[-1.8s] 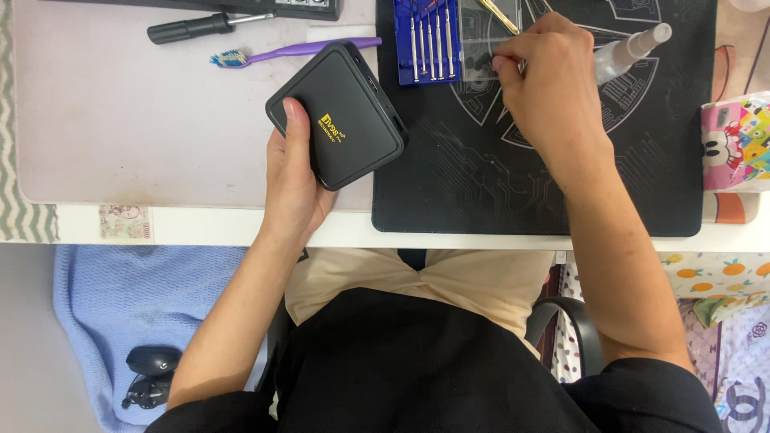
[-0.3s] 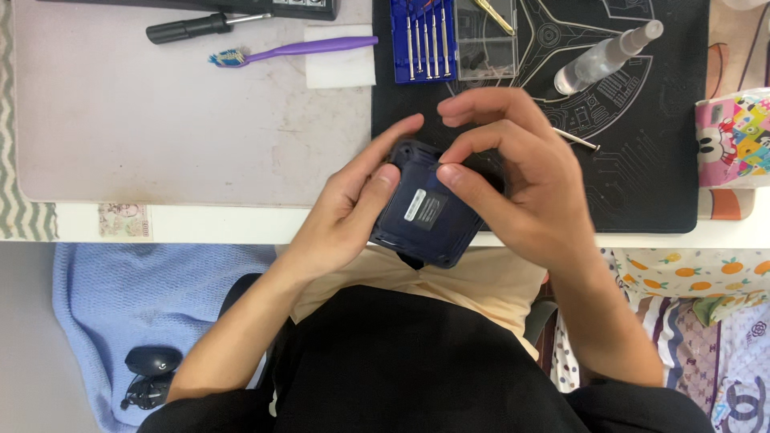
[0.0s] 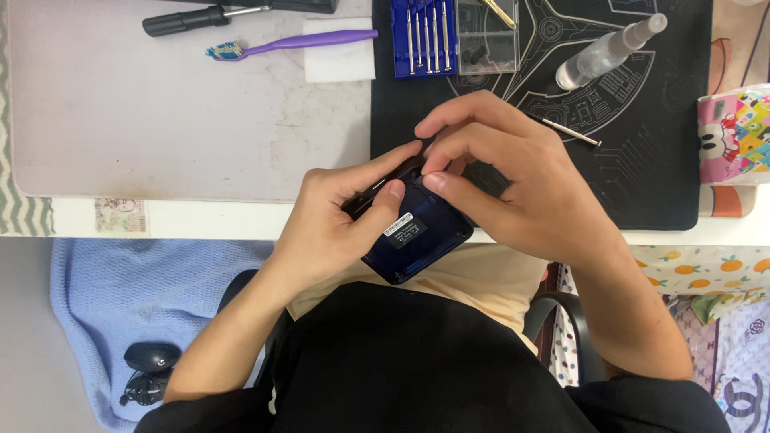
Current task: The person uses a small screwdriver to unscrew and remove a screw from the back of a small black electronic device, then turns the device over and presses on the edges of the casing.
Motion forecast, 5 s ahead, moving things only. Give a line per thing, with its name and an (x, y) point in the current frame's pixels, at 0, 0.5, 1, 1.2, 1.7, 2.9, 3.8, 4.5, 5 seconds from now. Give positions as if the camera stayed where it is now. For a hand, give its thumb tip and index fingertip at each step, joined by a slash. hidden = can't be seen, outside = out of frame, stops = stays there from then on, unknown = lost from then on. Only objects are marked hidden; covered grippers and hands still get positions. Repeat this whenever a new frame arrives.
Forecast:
black TV box: (411, 223) (405, 223) (402, 222) (403, 222) (414, 206) (410, 200) (397, 136) (393, 163) (387, 204)
left hand: (400, 187)/(418, 146) (401, 190)/(415, 150) (398, 190)/(412, 152) (405, 196)/(416, 155) (399, 189)/(410, 145) (389, 157)/(408, 143) (369, 195)/(371, 109) (371, 147)/(377, 104) (381, 187)/(396, 147)
right hand: (431, 172)/(433, 176) (427, 171)/(427, 183) (420, 174)/(427, 182) (424, 187)/(428, 163) (429, 209)/(436, 159) (465, 126)/(458, 129) (492, 52)/(489, 51) (461, 94)/(467, 96) (394, 158)/(397, 164)

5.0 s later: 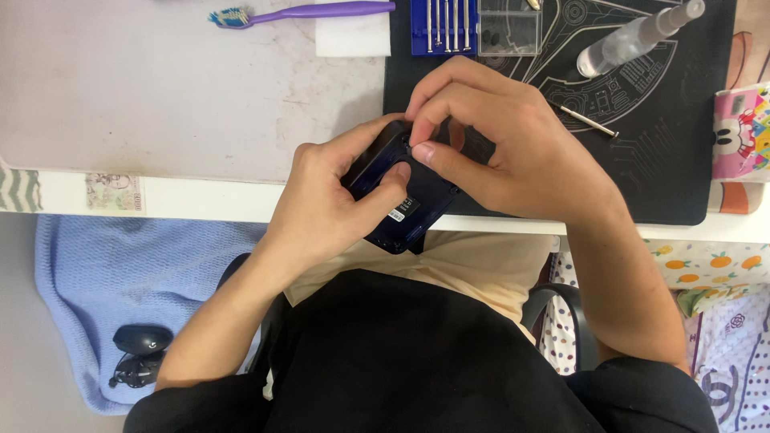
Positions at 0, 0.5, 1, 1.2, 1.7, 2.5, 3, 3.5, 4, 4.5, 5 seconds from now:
black TV box: (407, 190) (404, 190) (408, 190) (418, 193) (398, 162) (361, 139) (362, 144) (366, 149) (379, 157) (376, 129) (412, 108)
small black rubber foot: hidden hidden hidden hidden hidden hidden hidden hidden hidden (364, 196) (433, 177)
small black rubber foot: (409, 143) (410, 145) (417, 154) (414, 148) (370, 138) (303, 123) (315, 146) (325, 173) (333, 175) hidden hidden
small black rubber foot: hidden hidden hidden hidden hidden hidden (410, 115) (419, 133) (400, 95) (385, 65) (383, 43)
left hand: (401, 172)/(417, 131) (403, 173)/(423, 140) (413, 177)/(422, 139) (412, 165)/(426, 143) (357, 107)/(373, 121) (376, 117)/(331, 102) (392, 129)/(333, 114) (403, 151)/(337, 127) (415, 161)/(352, 132) (348, 103)/(350, 95) (368, 140)/(400, 92)
right hand: (419, 142)/(422, 148) (416, 139)/(422, 144) (424, 153)/(440, 122) (461, 126)/(459, 108) (515, 35)/(511, 34) (483, 45)/(492, 47) (421, 108)/(424, 113) (427, 130)/(435, 93) (433, 145)/(428, 108) (513, 37)/(503, 28) (494, 35)/(485, 28)

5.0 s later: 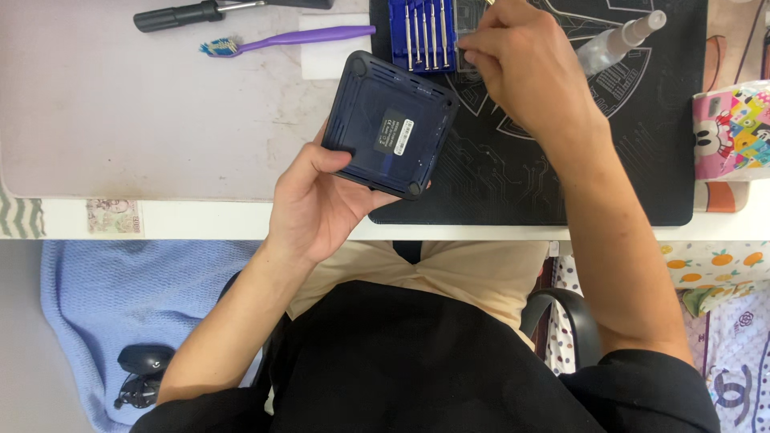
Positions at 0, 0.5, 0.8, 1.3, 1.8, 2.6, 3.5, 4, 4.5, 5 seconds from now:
black TV box: (390, 125) (378, 128) (374, 124) (377, 129) (379, 138) (380, 150) (380, 159) (395, 174) stops
small black rubber foot: (414, 189) (404, 191) (401, 183) (404, 180) (403, 192) (397, 204) (400, 228) (419, 227) (426, 224) (438, 214)
small black rubber foot: hidden hidden hidden (324, 184) (317, 190) (310, 195) (305, 210) hidden hidden hidden
small black rubber foot: (359, 66) (333, 76) (330, 81) (343, 98) (342, 113) (343, 134) (350, 119) hidden hidden hidden
small black rubber foot: hidden hidden (454, 104) (437, 112) (443, 128) hidden (460, 162) (456, 158) (453, 154) (450, 150)
left hand: (349, 157)/(379, 110) (363, 155)/(356, 108) (364, 153)/(350, 116) (374, 161)/(350, 107) (372, 170)/(348, 116) (365, 181)/(347, 122) (369, 190)/(348, 129) (349, 151)/(364, 120) (343, 143)/(360, 124) (342, 147)/(357, 128)
right hand: (469, 51)/(461, 45) (483, 59)/(479, 59) (467, 101)/(468, 103) (446, 108)/(448, 112) (449, 128)/(451, 94) (440, 159)/(446, 115) (462, 159)/(458, 120) (453, 164)/(450, 135) (451, 151)/(440, 123) (448, 156)/(445, 112)

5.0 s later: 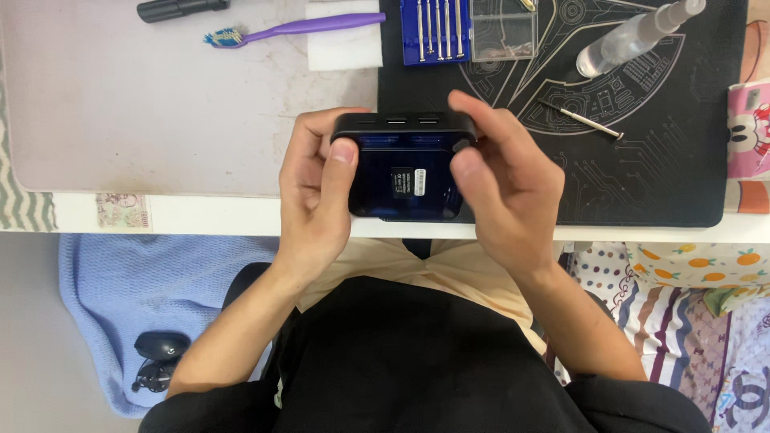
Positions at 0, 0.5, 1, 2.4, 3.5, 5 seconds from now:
black TV box: (403, 167) (412, 174) (419, 160) (417, 184) (418, 185) (459, 152)
small black rubber foot: (448, 213) hidden hidden hidden hidden (534, 115)
small black rubber foot: (461, 146) hidden hidden hidden hidden (415, 91)
left hand: (345, 143)/(363, 121) (349, 189)/(360, 146) (339, 183)/(363, 193) (391, 210)/(385, 197) (377, 167)/(390, 160) (377, 170)/(401, 137)
right hand: (459, 151)/(457, 103) (461, 197)/(463, 152) (495, 198)/(482, 180) (477, 209)/(475, 197) (476, 172)/(470, 181) (506, 151)/(506, 127)

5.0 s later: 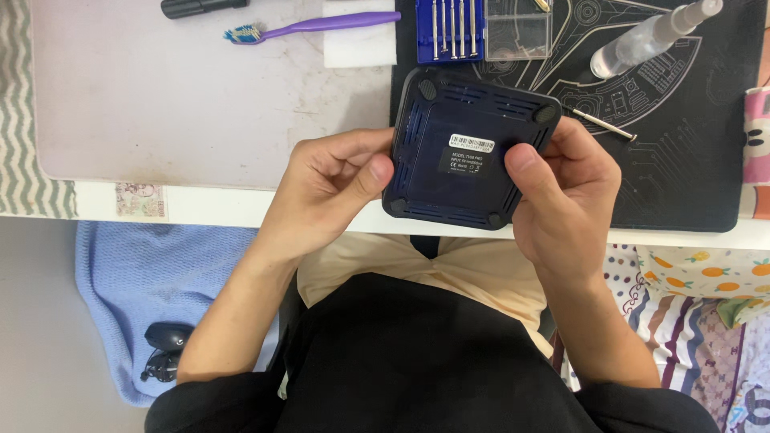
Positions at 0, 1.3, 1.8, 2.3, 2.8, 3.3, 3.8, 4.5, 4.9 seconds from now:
black TV box: (469, 149) (464, 152) (452, 155) (455, 154) (459, 157) (461, 163) (431, 137) (423, 128) (430, 137)
small black rubber foot: (545, 114) (534, 125) (517, 127) (522, 130) (528, 132) (532, 137) (499, 92) (489, 72) (471, 85)
small black rubber foot: (494, 219) (486, 219) hidden hidden hidden hidden (469, 200) (468, 193) (496, 171)
small black rubber foot: (398, 206) hidden hidden hidden hidden hidden hidden (367, 196) (385, 177)
small black rubber foot: (427, 89) (409, 100) (400, 107) (404, 111) (407, 117) (410, 120) (368, 88) (364, 69) (375, 83)
left hand: (388, 165)/(412, 134) (400, 176)/(417, 133) (411, 171)/(412, 159) (413, 173)/(407, 169) (419, 184)/(416, 156) (427, 195)/(423, 155) (400, 166)/(394, 142) (375, 149)/(389, 127) (358, 126)/(388, 177)
right hand: (516, 149)/(517, 126) (474, 177)/(484, 147) (457, 186)/(464, 146) (459, 185)/(468, 145) (463, 185)/(476, 149) (467, 185)/(481, 153) (500, 176)/(501, 103) (483, 187)/(466, 141) (520, 170)/(491, 155)

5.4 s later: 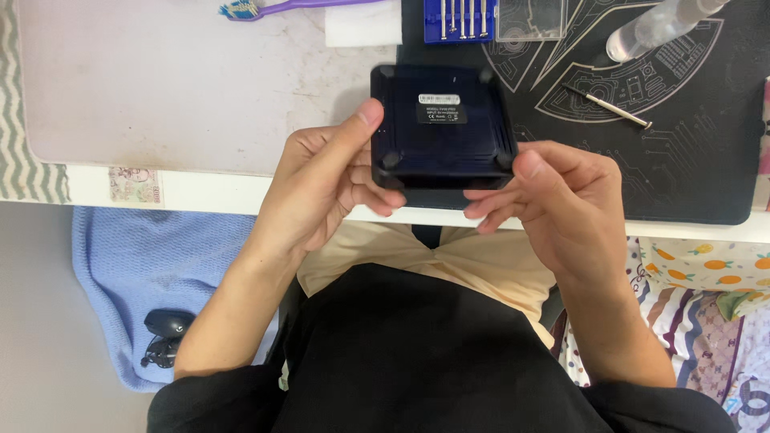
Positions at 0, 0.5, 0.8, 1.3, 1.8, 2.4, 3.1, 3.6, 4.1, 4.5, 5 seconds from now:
black TV box: (442, 129) (459, 158) (462, 174) (448, 179) stops
left hand: (376, 112)/(410, 157) (399, 154)/(415, 101) (395, 171)/(433, 154) (408, 171)/(438, 167) (417, 181)/(439, 173) (419, 173)/(440, 169) (421, 171)/(439, 169) (420, 170)/(440, 167) stops
right hand: (522, 156)/(505, 177) (477, 180)/(515, 150) (484, 179)/(508, 158) (474, 180)/(484, 160) stops

